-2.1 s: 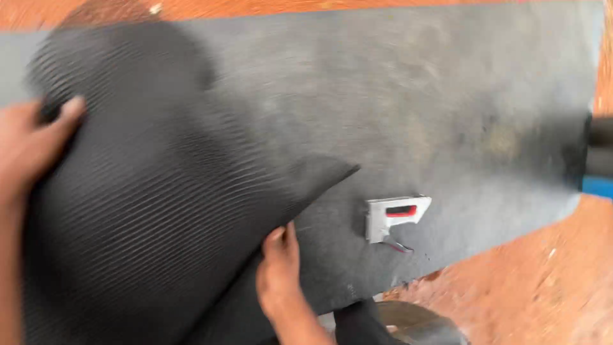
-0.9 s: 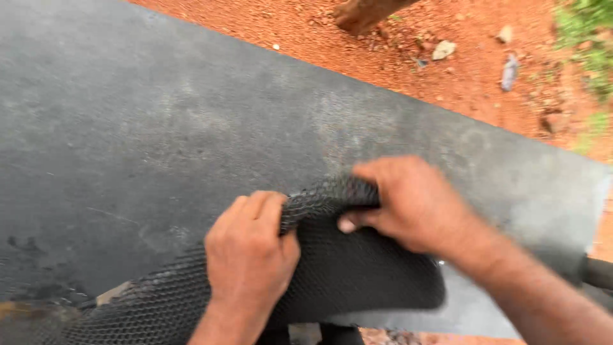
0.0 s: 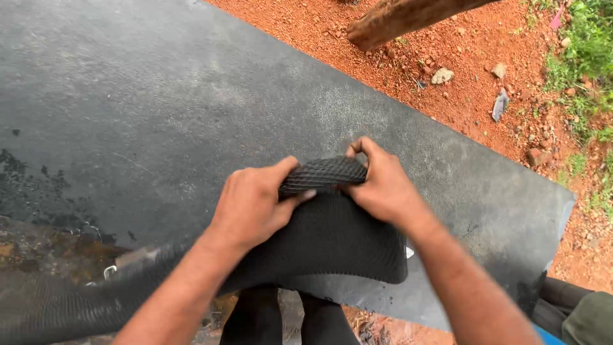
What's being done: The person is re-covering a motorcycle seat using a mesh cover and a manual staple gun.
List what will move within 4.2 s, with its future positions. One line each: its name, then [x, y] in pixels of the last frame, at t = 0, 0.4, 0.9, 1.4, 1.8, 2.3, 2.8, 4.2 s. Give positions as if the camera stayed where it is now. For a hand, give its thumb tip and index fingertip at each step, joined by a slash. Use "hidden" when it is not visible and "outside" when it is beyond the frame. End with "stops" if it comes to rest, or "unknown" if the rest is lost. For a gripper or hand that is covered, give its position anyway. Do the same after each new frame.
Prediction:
black motorcycle seat: [230, 254] [235, 293] [240, 275] [203, 252] [208, 224] [200, 220] [181, 218] [157, 203]
black mesh seat cover: [311, 230] [289, 275] [324, 279] [331, 231] [336, 210] [331, 217] [269, 140] [300, 163]
silver and red staple gun: [409, 252] [409, 252] [409, 252] [409, 252] [376, 233] [358, 249] [360, 249] [307, 239]
left hand: [302, 185]/[291, 167] [310, 234]/[304, 216] [325, 263]/[318, 235] [332, 242]/[321, 224] [321, 247]/[321, 200] [314, 244]/[315, 203] [308, 236]/[312, 196] [304, 211]/[321, 193]
right hand: [338, 178]/[350, 158] [318, 296]/[326, 233] [337, 310]/[333, 277] [341, 260]/[336, 253] [351, 261]/[361, 251] [360, 265]/[371, 247] [342, 248]/[345, 252] [303, 243]/[320, 242]

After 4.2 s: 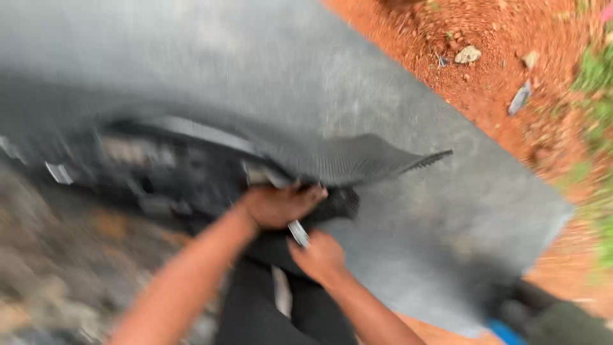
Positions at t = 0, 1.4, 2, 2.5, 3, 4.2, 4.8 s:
black motorcycle seat: [163, 172] [381, 207] [285, 240] [255, 253] [255, 245] [249, 110] [238, 76]
black mesh seat cover: [306, 158] [401, 73] [385, 210] [241, 228] [234, 215] [194, 216] [204, 189]
silver and red staple gun: [300, 235] hidden [396, 291] stops
left hand: [303, 205]/[322, 191] [371, 334]/[416, 290] [229, 186]/[231, 171] [209, 226]/[196, 211] [218, 189]/[211, 205] unknown
right hand: [296, 237]/[313, 239] [477, 89]/[464, 101] [277, 223]/[255, 163] [230, 219]/[217, 194] [200, 191]/[211, 163] [311, 267]/[303, 259] [347, 208]/[336, 200]

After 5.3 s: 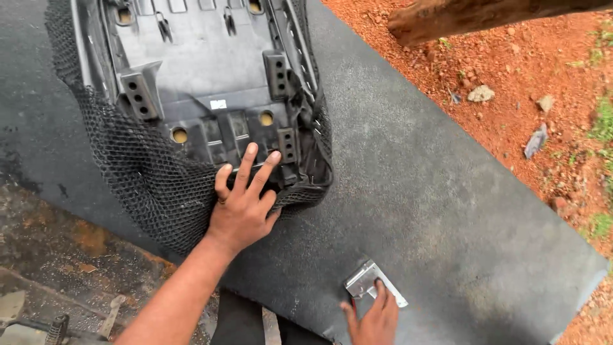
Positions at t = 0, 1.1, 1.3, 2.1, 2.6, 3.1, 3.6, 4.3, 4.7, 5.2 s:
black motorcycle seat: [201, 58] [203, 72] [205, 79] [208, 95] [200, 81] [205, 85] [196, 58] [227, 65] [252, 78] [273, 86]
black mesh seat cover: [148, 172] [147, 176] [147, 171] [140, 174] [141, 172] [154, 168] [150, 177] [183, 178] [202, 170] [280, 129]
silver and red staple gun: [374, 286] [288, 264] [284, 225] [290, 262] [276, 233] [270, 219] [334, 262] [355, 262] [370, 193] [342, 176]
left hand: [277, 203]/[262, 200] [268, 191]/[258, 188] [269, 195]/[261, 189] [264, 189]/[267, 174] [252, 183]/[266, 163] [252, 186]/[267, 160] [320, 185]/[301, 174] [334, 163]/[321, 163] [331, 156]/[321, 124] [307, 156]/[312, 130]
right hand: [342, 304]/[381, 280] [293, 283]/[303, 248] [288, 250]/[301, 226] [285, 281]/[295, 249] [275, 251]/[289, 226] [281, 227]/[295, 211] [326, 286]/[339, 266] [348, 288]/[365, 255] [389, 220]/[386, 189] [351, 193]/[359, 183]

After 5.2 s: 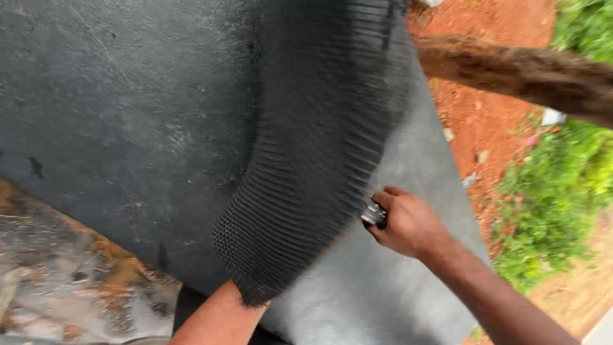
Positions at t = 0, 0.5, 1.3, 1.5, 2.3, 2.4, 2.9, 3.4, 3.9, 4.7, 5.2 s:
black motorcycle seat: [321, 86] [340, 71] [399, 46] [427, 26] outside outside [366, 104] [555, 82] outside [492, 53] [525, 53]
black mesh seat cover: [316, 144] [257, 127] [238, 74] [235, 87] outside outside [243, 4] [523, 182] outside [502, 48] [548, 47]
silver and red staple gun: [374, 214] [338, 221] [357, 284] [361, 301] [410, 305] [419, 305] [492, 311] stops
left hand: [343, 186]/[361, 158] [326, 185]/[353, 155] [335, 194]/[372, 151] [342, 203]/[383, 157] [338, 185]/[309, 164] [263, 197]/[243, 184] [81, 139]/[64, 152] [525, 194]/[524, 110] outside outside outside
right hand: [369, 222]/[377, 210] [328, 238]/[347, 233] [350, 311]/[369, 289] [348, 322]/[377, 294] [432, 121]/[452, 79] [430, 128]/[453, 78] [514, 242]/[546, 162] [600, 189]/outside outside outside outside

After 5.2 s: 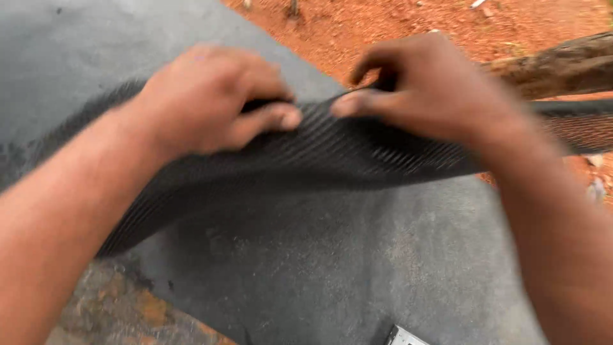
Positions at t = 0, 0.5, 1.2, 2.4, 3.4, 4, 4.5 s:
black motorcycle seat: [302, 158] [278, 196] [327, 229] [340, 235] [339, 234] [338, 230] [318, 229]
black mesh seat cover: [316, 149] [288, 196] [181, 218] [186, 229] [186, 232] [186, 243] [184, 236]
silver and red staple gun: [406, 337] [406, 337] [406, 337] [406, 337] outside outside [366, 337]
left hand: [295, 122]/[282, 99] [307, 176]/[286, 163] [344, 341]/[332, 312] [342, 330]/[326, 320] [342, 323]/[331, 319] [340, 315]/[332, 311] [334, 306]/[330, 304]
right hand: [340, 108]/[358, 81] [343, 140]/[360, 126] [374, 287]/[379, 284] outside outside/[407, 341] outside/[384, 341] outside/[366, 333]

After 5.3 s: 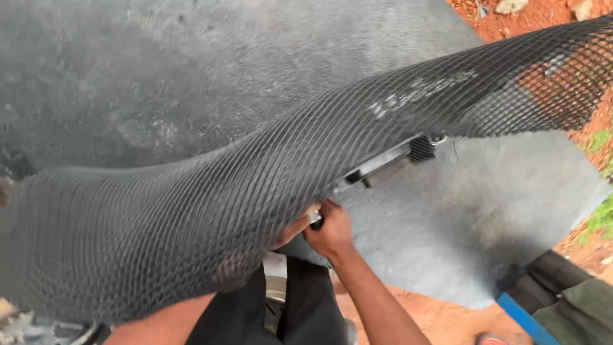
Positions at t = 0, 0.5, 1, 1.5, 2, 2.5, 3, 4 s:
black motorcycle seat: [278, 182] [311, 147] [319, 132] [307, 127] [303, 109] [303, 99] [293, 108] [285, 97]
black mesh seat cover: [259, 192] [81, 162] [101, 109] [90, 110] [61, 83] [46, 70] [29, 84] [21, 91]
silver and red staple gun: [315, 218] [385, 259] outside outside outside [372, 249] [361, 282] [368, 233]
left hand: [299, 220]/[308, 211] [311, 222]/[317, 214] [286, 268]/[280, 248] [283, 247]/[274, 247] [254, 252]/[271, 228] [254, 240]/[265, 221] [254, 242]/[265, 225] [254, 237]/[263, 218]
right hand: [305, 217]/[309, 206] [351, 260]/[372, 242] [305, 243]/[300, 236] [296, 233]/[296, 223] [283, 216]/[289, 206] [351, 258]/[384, 240] [306, 211]/[307, 196] [342, 253]/[373, 232]

